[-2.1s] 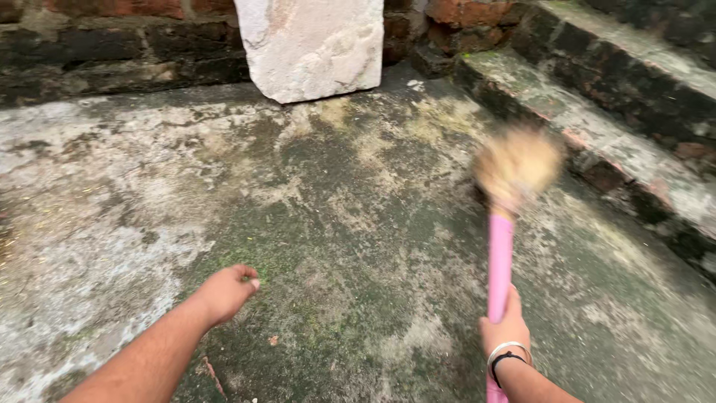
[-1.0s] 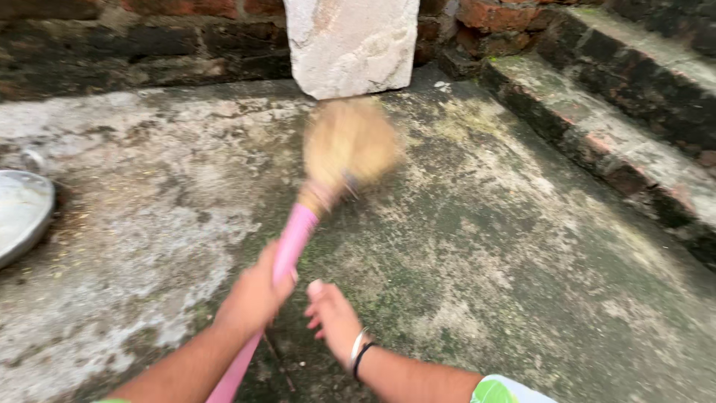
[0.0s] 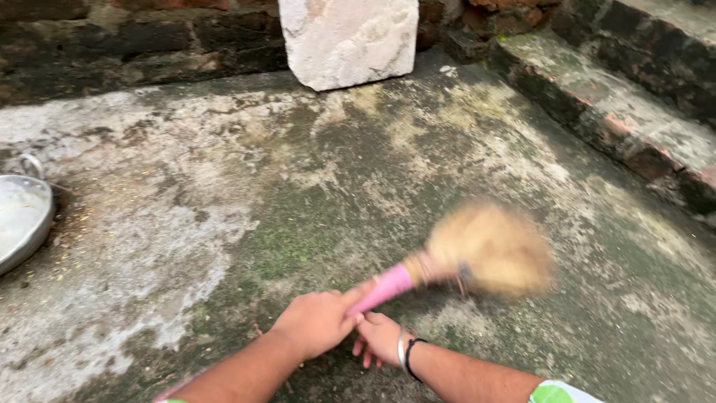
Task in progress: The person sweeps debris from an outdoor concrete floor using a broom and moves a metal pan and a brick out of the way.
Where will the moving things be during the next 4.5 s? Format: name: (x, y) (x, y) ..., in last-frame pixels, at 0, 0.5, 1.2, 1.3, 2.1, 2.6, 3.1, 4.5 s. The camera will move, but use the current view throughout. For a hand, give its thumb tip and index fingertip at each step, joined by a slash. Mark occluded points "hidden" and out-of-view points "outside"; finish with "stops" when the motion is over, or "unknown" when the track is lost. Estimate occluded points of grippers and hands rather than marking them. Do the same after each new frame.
straw broom with pink handle: (396, 280) (241, 222) (584, 165) (657, 205) (526, 163) (476, 114) (386, 143) (262, 130)
left hand: (355, 317)/(371, 281) (267, 235)/(243, 234) (485, 202)/(466, 210) (507, 204)/(487, 210) (477, 175)/(469, 188) (419, 171)/(421, 188) (392, 166)/(371, 169) (249, 142)/(243, 175)
right hand: (351, 315)/(350, 332) (351, 293)/(352, 308) (520, 231)/(538, 232) (558, 261)/(592, 267) (478, 213)/(516, 199) (515, 179)/(519, 148) (394, 236)/(403, 192) (361, 186)/(334, 152)

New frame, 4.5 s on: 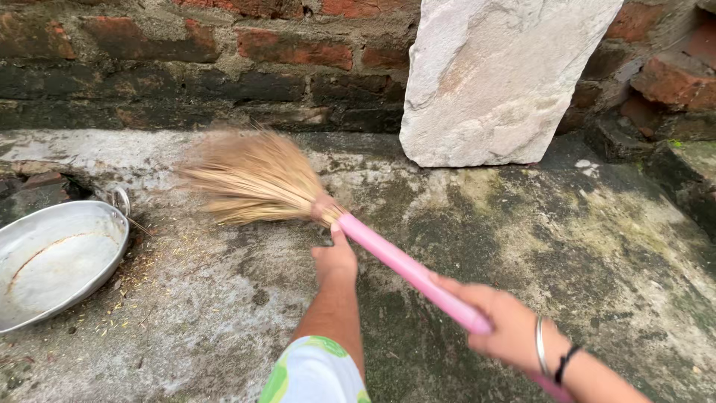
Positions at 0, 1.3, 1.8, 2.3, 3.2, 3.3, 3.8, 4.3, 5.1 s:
straw broom with pink handle: (354, 228) (366, 216) (384, 248) (301, 306) (419, 280) (416, 283) (415, 261) (344, 295) hidden
left hand: (336, 223)/(321, 251) (417, 245)/(379, 251) (415, 298)/(406, 292) outside/(292, 358) (366, 365)/(361, 365) (364, 362)/(356, 363) (397, 341)/(385, 334) outside/(387, 388) unknown
right hand: (463, 343)/(434, 275) (433, 308)/(419, 279) (431, 282)/(406, 304) (307, 355)/(299, 354) (443, 322)/(444, 331) (441, 311)/(449, 325) (439, 303)/(448, 304) (359, 339)/(364, 344) unknown

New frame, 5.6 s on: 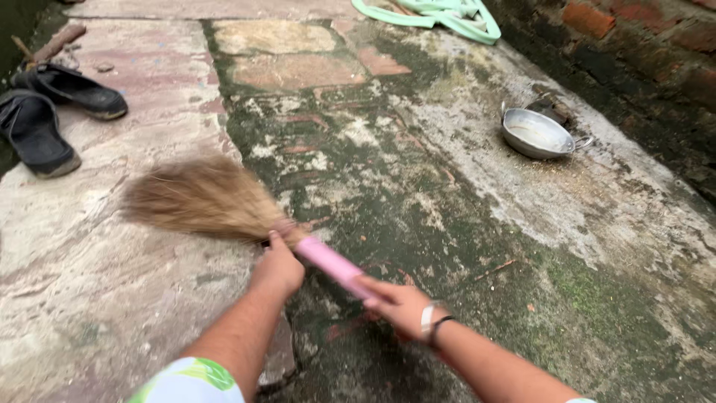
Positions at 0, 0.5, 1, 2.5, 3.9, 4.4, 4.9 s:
straw broom with pink handle: (313, 251) (476, 206) (607, 290) (618, 310) (483, 165) (467, 145) (311, 125)
left hand: (295, 261)/(268, 235) (355, 250)/(340, 209) (460, 298)/(456, 252) (575, 321)/(561, 299) (571, 287)/(560, 288) (471, 166)/(473, 173) (366, 149)/(334, 130)
right hand: (372, 306)/(362, 280) (478, 269)/(493, 238) (649, 359)/(654, 329) (675, 385)/(671, 359) (539, 187)/(538, 176) (484, 186)/(493, 169) (435, 158)/(417, 151)

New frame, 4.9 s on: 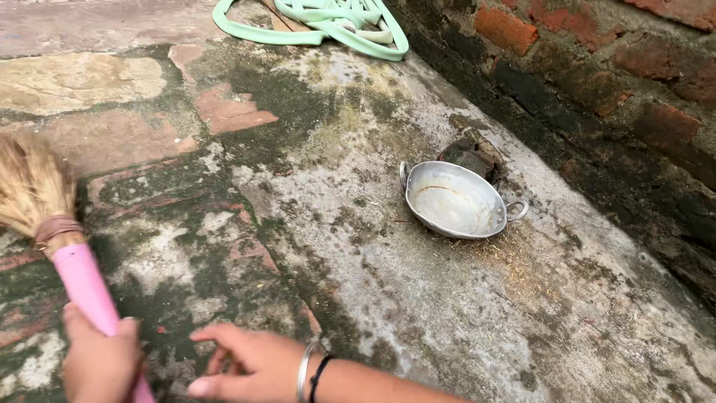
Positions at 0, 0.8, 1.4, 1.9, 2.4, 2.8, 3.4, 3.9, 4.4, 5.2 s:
straw broom with pink handle: (76, 266) (220, 192) (363, 219) (395, 237) stops
metal pan with two handles: (455, 200) (455, 200) (455, 200) (464, 192) (463, 199) (479, 192) (392, 165) (259, 198) (184, 209) (213, 191)
left hand: (142, 321)/(73, 302) (248, 280)/(220, 222) (390, 283)/(362, 244) (467, 223)/(450, 219) (447, 209)/(444, 216) (449, 199)/(441, 194) (343, 160)/(343, 170) (176, 206)/(186, 215) (85, 231)/(97, 234) (115, 198)/(20, 163)
right hand: (205, 393)/(203, 343) (367, 266)/(366, 279) (498, 232)/(489, 241) (515, 208)/(521, 215) (499, 229)/(494, 223) (514, 225)/(512, 218) (440, 194)/(435, 189) (309, 222)/(306, 215) (238, 226)/(238, 223) (334, 260)/(349, 231)

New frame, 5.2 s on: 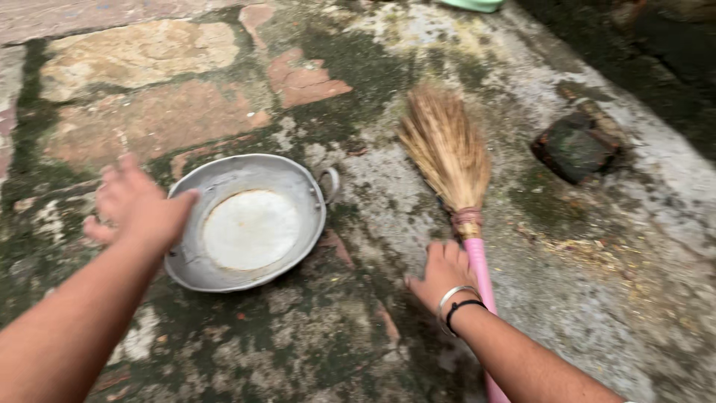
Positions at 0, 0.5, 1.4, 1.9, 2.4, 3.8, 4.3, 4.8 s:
straw broom with pink handle: (474, 250) (484, 261) (459, 226) (403, 134) (434, 183) hidden hidden (459, 254)
left hand: (198, 196)/(117, 159) (435, 250)/(414, 197) (473, 269)/(463, 253) (439, 174)/(415, 157) (440, 217)/(432, 176) (519, 296)/(475, 262) (492, 286)/(456, 251) (593, 360)/(593, 298)
right hand: (411, 281)/(432, 248) (502, 323)/(533, 296) (471, 277)/(474, 261) (417, 279)/(421, 265) unknown

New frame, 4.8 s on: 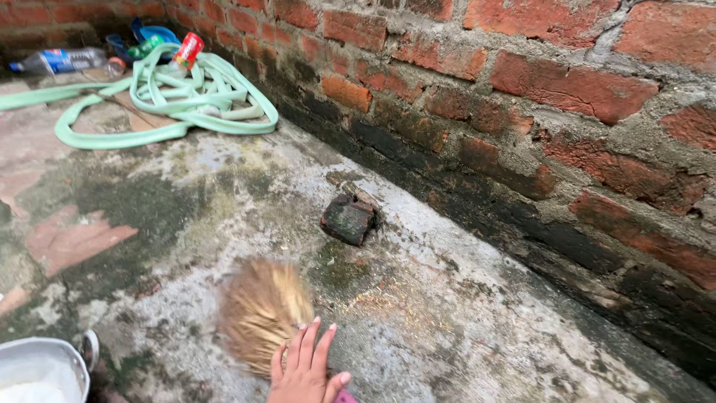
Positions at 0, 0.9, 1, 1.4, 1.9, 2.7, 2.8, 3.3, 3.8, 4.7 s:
straw broom with pink handle: (274, 330) (338, 357) (330, 377) (334, 382) (345, 387) outside outside outside outside outside
left hand: (349, 374)/(327, 326) outside/(389, 385) outside outside outside/(353, 381) outside outside outside outside outside
right hand: outside/(344, 383) outside/(393, 396) outside outside outside outside outside outside outside outside

